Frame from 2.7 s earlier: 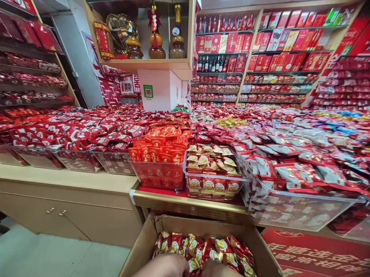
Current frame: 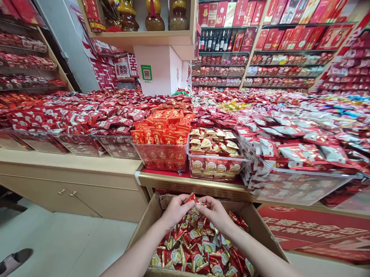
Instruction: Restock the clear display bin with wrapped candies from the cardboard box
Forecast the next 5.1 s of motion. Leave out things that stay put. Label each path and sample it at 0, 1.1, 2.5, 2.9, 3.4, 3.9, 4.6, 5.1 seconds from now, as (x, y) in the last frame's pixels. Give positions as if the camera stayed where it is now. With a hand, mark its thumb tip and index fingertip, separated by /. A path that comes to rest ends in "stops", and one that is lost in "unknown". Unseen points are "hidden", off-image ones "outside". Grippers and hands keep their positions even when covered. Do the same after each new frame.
red and gold wrapped candy: (193, 200) (196, 201) (214, 142) hidden hidden hidden hidden hidden
red and gold wrapped candy: hidden hidden hidden hidden (193, 204) (193, 200) (213, 159) (198, 145)
left hand: (196, 201)/(196, 201) (194, 197)/(195, 203) (190, 198)/(190, 200) (182, 191)/(187, 196) (190, 196)/(192, 197) (192, 198)/(191, 194) (197, 209)/(196, 204) (197, 218)/(197, 213)
right hand: (197, 205)/(197, 204) (202, 199)/(199, 204) (216, 146)/(216, 146) (208, 163)/(208, 163) (197, 198)/(200, 205) (195, 199)/(200, 205) (219, 159)/(216, 154) (200, 141)/(198, 143)

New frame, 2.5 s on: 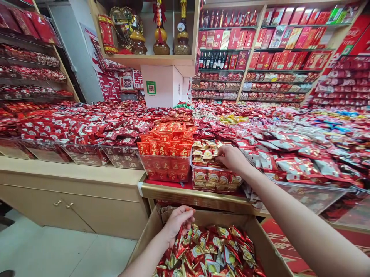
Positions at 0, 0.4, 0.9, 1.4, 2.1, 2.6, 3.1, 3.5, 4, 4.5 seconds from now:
red and gold wrapped candy: hidden hidden (197, 217) (197, 213) (217, 171) (201, 156) stops
left hand: (194, 211)/(194, 212) (186, 203)/(191, 208) (195, 208)/(196, 209) (196, 210)/(195, 206) (201, 223)/(200, 217) (201, 233)/(202, 227) (201, 239)/(203, 231) (201, 239)/(202, 232) stops
right hand: (218, 158)/(219, 158) (213, 175)/(213, 175) (202, 210)/(205, 218) (199, 211)/(205, 218) (224, 171)/(221, 166) (204, 153)/(202, 154) (203, 158)/(204, 160) (204, 159)/(203, 159) (203, 157)/(205, 160) (206, 154)/(209, 157)

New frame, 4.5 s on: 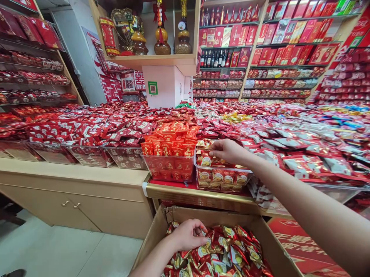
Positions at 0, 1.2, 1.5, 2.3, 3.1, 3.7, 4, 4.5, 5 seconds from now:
red and gold wrapped candy: hidden hidden hidden (202, 231) (206, 219) (206, 217) (204, 222) (201, 216) (200, 222)
left hand: (207, 241)/(207, 234) (198, 249)/(198, 239) outside/(193, 276) (197, 243)/(198, 236) (208, 220)/(204, 208) (204, 214)/(200, 207) (204, 215)/(201, 206) (205, 219)/(201, 208) (208, 232)/(206, 211)
right hand: (210, 153)/(213, 156) (214, 194)/(212, 197) outside/(203, 246) (213, 251)/(204, 249) (208, 212)/(210, 218) (205, 219)/(212, 220) (204, 225)/(208, 224) (204, 224)/(207, 224) (204, 222)/(204, 223)

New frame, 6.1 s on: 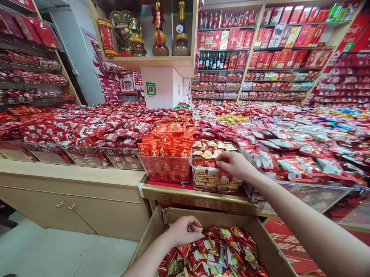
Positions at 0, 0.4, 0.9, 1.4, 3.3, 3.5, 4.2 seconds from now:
red and gold wrapped candy: (198, 230) (198, 231) (199, 231) (207, 157) hidden hidden hidden
left hand: (203, 237)/(202, 230) (201, 241)/(201, 232) (202, 235)/(203, 230) (203, 159)/(207, 155) (195, 254)/(196, 250) unknown
right hand: (218, 162)/(217, 165) (213, 164)/(212, 163) (211, 159)/(213, 164) (211, 160)/(211, 164) (213, 254)/(209, 245) outside/(209, 262) outside

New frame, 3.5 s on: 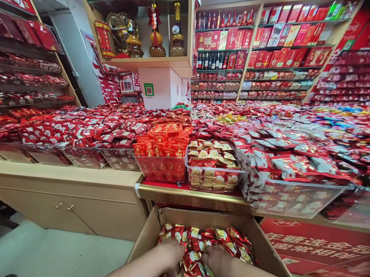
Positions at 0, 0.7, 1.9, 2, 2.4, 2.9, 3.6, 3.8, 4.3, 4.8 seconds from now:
red and gold wrapped candy: hidden hidden (204, 221) (203, 226) (200, 219) (214, 192) (222, 161) (222, 162) hidden hidden
right hand: outside/(205, 262) outside (206, 225)/(203, 222) (206, 227)/(201, 222) (206, 218)/(205, 210) (225, 192)/(218, 189) (226, 160)/(222, 161) (226, 163)/(220, 163) (225, 159)/(221, 157) (213, 192)/(210, 193)

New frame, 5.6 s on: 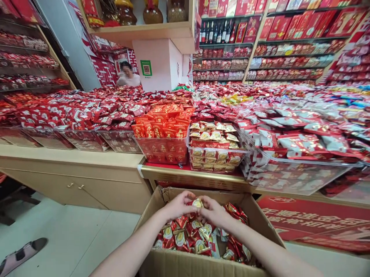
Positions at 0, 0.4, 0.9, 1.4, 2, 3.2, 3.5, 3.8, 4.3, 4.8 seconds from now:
red and gold wrapped candy: (198, 204) (199, 201) (198, 203) (218, 152) (229, 138) hidden hidden hidden hidden hidden
red and gold wrapped candy: hidden hidden hidden hidden hidden hidden hidden hidden (211, 206) (198, 190)
left hand: (198, 208)/(195, 200) (198, 205)/(196, 197) (196, 204)/(195, 193) (207, 167)/(212, 163) (222, 142)/(226, 142) (221, 138)/(228, 135) (208, 224)/(215, 226) (190, 217)/(195, 218) (199, 218)/(202, 199) (204, 195)/(208, 195)
right hand: (196, 209)/(194, 203) (203, 194)/(199, 202) (197, 208)/(198, 203) (227, 168)/(222, 165) (244, 137)/(238, 140) (233, 157)/(233, 158) (231, 233)/(217, 215) (230, 221)/(220, 212) (215, 204)/(215, 206) (204, 188)/(202, 187)

